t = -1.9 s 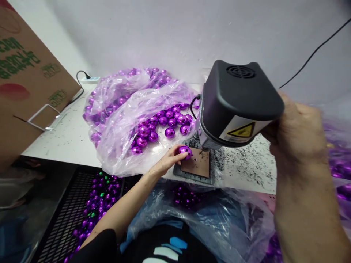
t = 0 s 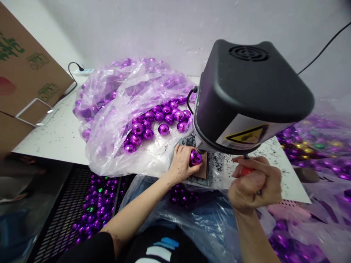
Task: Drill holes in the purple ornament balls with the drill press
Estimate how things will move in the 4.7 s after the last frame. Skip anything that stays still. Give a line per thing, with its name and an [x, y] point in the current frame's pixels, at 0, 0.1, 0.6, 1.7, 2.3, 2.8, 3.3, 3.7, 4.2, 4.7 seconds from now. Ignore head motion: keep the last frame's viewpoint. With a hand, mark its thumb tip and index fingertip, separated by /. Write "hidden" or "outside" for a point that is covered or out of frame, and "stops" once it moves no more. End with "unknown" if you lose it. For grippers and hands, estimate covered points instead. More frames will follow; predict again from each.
drill press feed lever with red knob: [247, 171] [246, 170] [252, 170] [299, 133] [295, 127] [291, 123] [289, 124] [290, 123] [277, 164] [259, 180]
purple ornament ball: [163, 129] [163, 129] [163, 129] [164, 128] [180, 156] [188, 157] [195, 158] stops
left hand: [199, 163]/[196, 151] [199, 163]/[196, 151] [200, 163]/[196, 152] [170, 128]/[168, 126] [186, 158]/[184, 146] [195, 163]/[192, 148] [201, 164]/[198, 151] stops
right hand: [247, 170]/[239, 161] [248, 170]/[238, 162] [259, 164]/[242, 159] [275, 114]/[263, 129] unknown

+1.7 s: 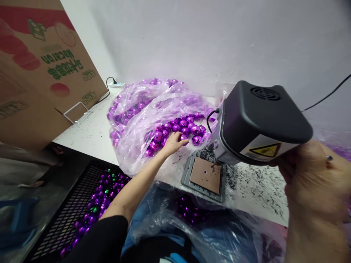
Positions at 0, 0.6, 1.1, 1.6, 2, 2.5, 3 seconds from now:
drill press feed lever with red knob: [313, 156] [309, 151] [306, 147] [304, 148] [305, 147] [295, 181] [277, 195]
purple ornament ball: [183, 138] [197, 165] [204, 168] [211, 170] stops
left hand: [187, 140]/[184, 137] [202, 169]/[200, 158] [209, 176]/[207, 161] [215, 178]/[213, 164] stops

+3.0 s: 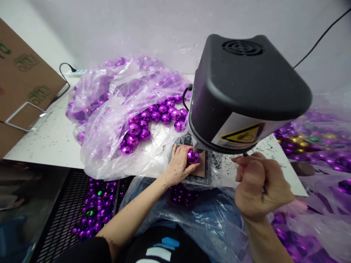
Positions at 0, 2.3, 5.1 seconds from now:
drill press feed lever with red knob: [257, 178] [301, 136] hidden
purple ornament ball: hidden [159, 148] [163, 169]
left hand: [197, 163]/[194, 150] [154, 150]/[160, 143] [150, 155]/[169, 158]
right hand: [247, 163]/[237, 162] [279, 117]/[260, 130] unknown

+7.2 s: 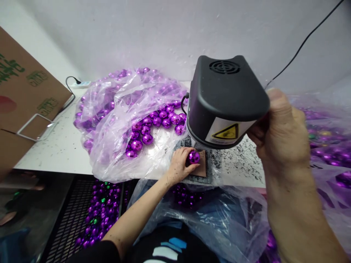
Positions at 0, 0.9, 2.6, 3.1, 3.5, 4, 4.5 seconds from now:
drill press feed lever with red knob: hidden [261, 165] hidden hidden hidden [276, 110] [281, 126]
purple ornament ball: [194, 158] [195, 158] [188, 172] hidden hidden hidden hidden
purple ornament ball: [147, 139] [147, 139] [147, 139] [145, 136] [175, 153] [189, 158] [194, 158]
left hand: [199, 165]/[195, 152] [200, 164]/[195, 152] [198, 183]/[191, 162] [151, 144]/[154, 136] [172, 149]/[177, 144] [195, 163]/[191, 150] [199, 164]/[195, 152]
right hand: [269, 90]/[247, 112] [241, 154]/[238, 157] [255, 98]/[254, 124] unknown

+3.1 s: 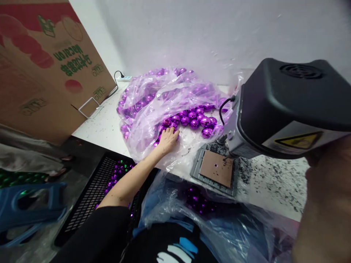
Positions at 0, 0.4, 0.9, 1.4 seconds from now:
purple ornament ball: [172, 131] [202, 152] [215, 161] [219, 162]
left hand: [176, 139]/[180, 133] [200, 147]/[203, 145] [220, 168]/[217, 154] [224, 171]/[221, 158]

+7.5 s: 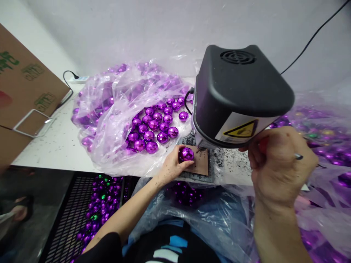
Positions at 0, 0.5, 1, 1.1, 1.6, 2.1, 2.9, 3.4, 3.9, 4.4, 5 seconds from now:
drill press feed lever with red knob: [267, 145] [267, 144] [267, 145] [265, 147] [250, 163] [259, 171] [243, 168] [270, 143] [286, 147] [288, 149] [288, 146]
purple ornament ball: [186, 155] [194, 155] [196, 155] [196, 155] [196, 155] [197, 156] [197, 155] [188, 174] hidden hidden hidden
purple ornament ball: [173, 132] [173, 132] [173, 132] [173, 132] [173, 132] [173, 132] [173, 132] [173, 132] [173, 132] [184, 151] [184, 154]
left hand: [192, 161]/[186, 146] [198, 163]/[196, 147] [202, 159]/[196, 149] [201, 158]/[197, 149] [201, 159]/[197, 152] [202, 161]/[198, 152] [202, 161]/[198, 153] [198, 181]/[191, 160] [178, 134]/[176, 127] [191, 153]/[187, 145] [186, 156]/[184, 147]
right hand: [271, 131]/[254, 142] [271, 130]/[254, 143] [274, 131]/[255, 143] [269, 134]/[253, 145] [251, 156]/[240, 155] [249, 152]/[241, 162] [241, 158]/[233, 162] [273, 118]/[255, 137] [271, 122]/[255, 140] [268, 122]/[252, 140] [273, 121]/[253, 140]

